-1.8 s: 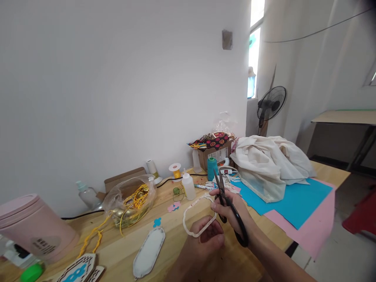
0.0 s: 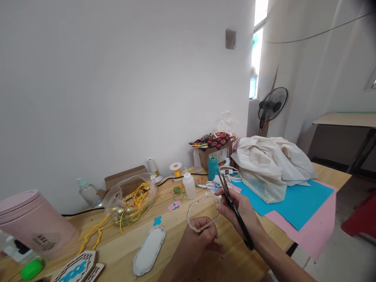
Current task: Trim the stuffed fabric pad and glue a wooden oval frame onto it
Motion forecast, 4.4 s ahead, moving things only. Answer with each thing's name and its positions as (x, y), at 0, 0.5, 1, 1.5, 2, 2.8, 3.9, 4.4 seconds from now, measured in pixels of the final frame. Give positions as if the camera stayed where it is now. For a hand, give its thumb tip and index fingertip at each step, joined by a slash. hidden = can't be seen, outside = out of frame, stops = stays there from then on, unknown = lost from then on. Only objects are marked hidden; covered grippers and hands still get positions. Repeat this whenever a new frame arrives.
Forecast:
black-handled scissors: (234, 209) (233, 211) (236, 207) (231, 212) (231, 208) (231, 218) (231, 221) (231, 215)
wooden oval frame: (204, 213) (203, 213) (208, 215) (197, 207) stops
left hand: (219, 226)/(213, 240) (214, 228)/(213, 240) (194, 205)/(221, 219) (190, 203)/(210, 212) (196, 205)/(208, 213) (206, 210)/(209, 215) (209, 211)/(210, 219) (210, 213)/(211, 221)
right hand: (214, 206)/(216, 195) (218, 205)/(216, 195) (223, 204)/(216, 195) (227, 211)/(220, 196) (227, 211)/(220, 208) (228, 210)/(221, 211) (231, 218)/(221, 217) (228, 217)/(221, 218)

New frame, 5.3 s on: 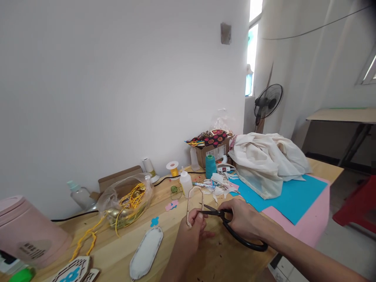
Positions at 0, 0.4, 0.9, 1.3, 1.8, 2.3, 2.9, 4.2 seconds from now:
black-handled scissors: (230, 224) (228, 218) (235, 201) (229, 210) (228, 200) (228, 206) (222, 209) (226, 218)
wooden oval frame: (195, 207) (194, 206) (193, 205) (193, 205) (198, 204) (199, 208) (192, 216) (189, 213)
left hand: (208, 211)/(209, 218) (205, 211)/(207, 218) (205, 210)/(208, 217) (204, 211)/(209, 220) (208, 213)/(209, 227) (208, 212)/(206, 230) (207, 214)/(214, 226) (202, 209)/(206, 225)
right hand: (229, 218)/(222, 220) (226, 221)/(219, 222) (230, 202)/(222, 199) (211, 205)/(207, 194) (212, 195)/(210, 182) (215, 203)/(210, 188) (205, 206)/(203, 196) (226, 216)/(217, 209)

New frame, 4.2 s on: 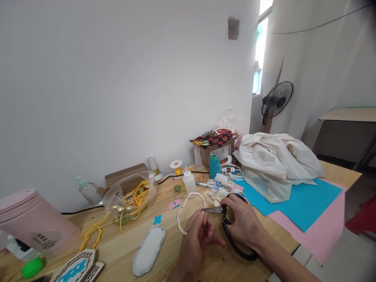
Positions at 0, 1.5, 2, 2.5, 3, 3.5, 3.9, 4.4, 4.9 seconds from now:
black-handled scissors: (229, 221) (228, 221) (228, 219) (229, 217) (230, 216) (235, 213) (232, 211) (225, 216) (231, 226)
wooden oval frame: (191, 214) (191, 213) (192, 212) (190, 214) (192, 213) (189, 212) (199, 216) (193, 220) (193, 219)
left hand: (204, 210)/(209, 227) (202, 208)/(206, 227) (205, 208)/(208, 227) (203, 209)/(206, 229) (203, 210)/(206, 229) (200, 215)/(199, 232) (206, 223)/(205, 241) (210, 223)/(212, 241) (208, 217)/(211, 232)
right hand: (229, 218)/(221, 210) (229, 219)/(219, 210) (229, 219)/(219, 210) (231, 216)/(222, 206) (231, 214)/(223, 204) (228, 210)/(224, 201) (213, 206)/(213, 193) (209, 211)/(207, 200) (230, 223)/(224, 217)

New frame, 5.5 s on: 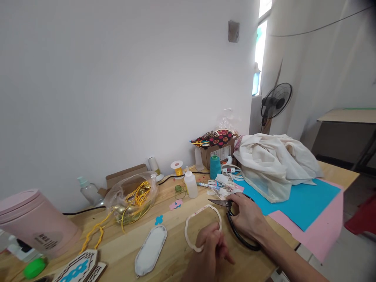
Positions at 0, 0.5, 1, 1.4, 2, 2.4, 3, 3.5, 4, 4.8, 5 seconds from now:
black-handled scissors: (233, 216) (230, 223) (232, 218) (232, 220) (230, 217) (233, 216) (232, 221) (233, 217) (227, 216) (232, 225) (231, 224)
wooden oval frame: (203, 228) (193, 220) (193, 222) (197, 224) (200, 228) (192, 220) (196, 222) (203, 223) (193, 214) stops
left hand: (216, 223)/(219, 244) (208, 213)/(212, 232) (210, 215)/(215, 235) (212, 218)/(216, 237) (216, 222)/(220, 241) (210, 220)/(211, 237) (214, 228)/(214, 242) (218, 236)/(210, 247) (210, 216)/(212, 232) stops
right hand: (233, 215)/(224, 206) (231, 223)/(222, 215) (233, 216)/(223, 208) (232, 220)/(222, 213) (232, 216)/(221, 207) (231, 213)/(223, 203) (234, 218)/(223, 208) (219, 217)/(215, 201) (221, 217)/(218, 207) (231, 223)/(225, 218) (231, 222)/(224, 217)

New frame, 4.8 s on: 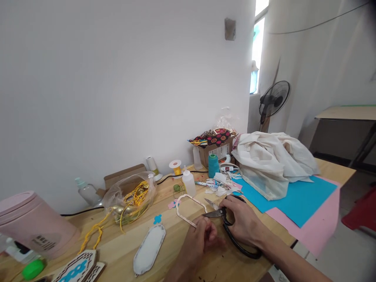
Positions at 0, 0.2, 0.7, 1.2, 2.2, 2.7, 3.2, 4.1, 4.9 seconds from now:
black-handled scissors: (229, 222) (229, 221) (229, 220) (236, 210) (223, 218) (231, 225) (229, 221) (230, 218) (229, 221)
wooden oval frame: (192, 212) (191, 213) (193, 211) (209, 222) (198, 212) (196, 211) stops
left hand: (211, 215)/(209, 232) (210, 215)/(209, 231) (210, 215)/(211, 236) (221, 230)/(218, 254) (213, 219)/(213, 235) (210, 217)/(209, 230) (210, 214)/(208, 227) (208, 213)/(208, 230) (208, 217)/(206, 234)
right hand: (229, 220)/(222, 215) (229, 220)/(222, 214) (230, 219)/(222, 212) (234, 206)/(228, 198) (210, 210)/(207, 203) (230, 224)/(226, 219) (229, 219)/(223, 214) (231, 218)/(223, 210) (230, 220)/(222, 215)

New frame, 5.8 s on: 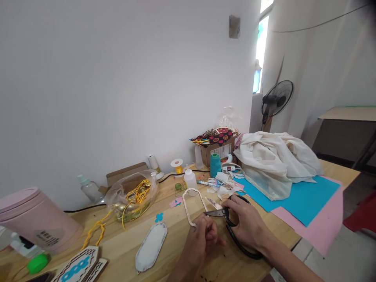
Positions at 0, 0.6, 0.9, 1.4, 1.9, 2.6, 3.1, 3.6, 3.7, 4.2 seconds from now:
black-handled scissors: (231, 222) (231, 222) (231, 223) (233, 220) (231, 222) (234, 217) (228, 222) (228, 217) (227, 212) (230, 219)
wooden oval frame: (195, 208) (197, 209) (196, 209) (200, 207) (198, 209) (198, 209) (196, 209) (198, 210) (202, 213) (198, 211)
left hand: (209, 214)/(209, 231) (210, 216)/(209, 233) (212, 218)/(209, 236) (210, 214)/(208, 236) (213, 214)/(210, 239) (211, 212)/(210, 236) (211, 213)/(215, 232) (214, 217)/(219, 229) stops
right hand: (234, 221)/(224, 213) (232, 221)/(222, 214) (233, 221)/(223, 214) (233, 217)/(225, 211) (233, 220)/(224, 215) (236, 216)/(228, 206) (229, 220)/(222, 210) (226, 218)/(222, 209) stops

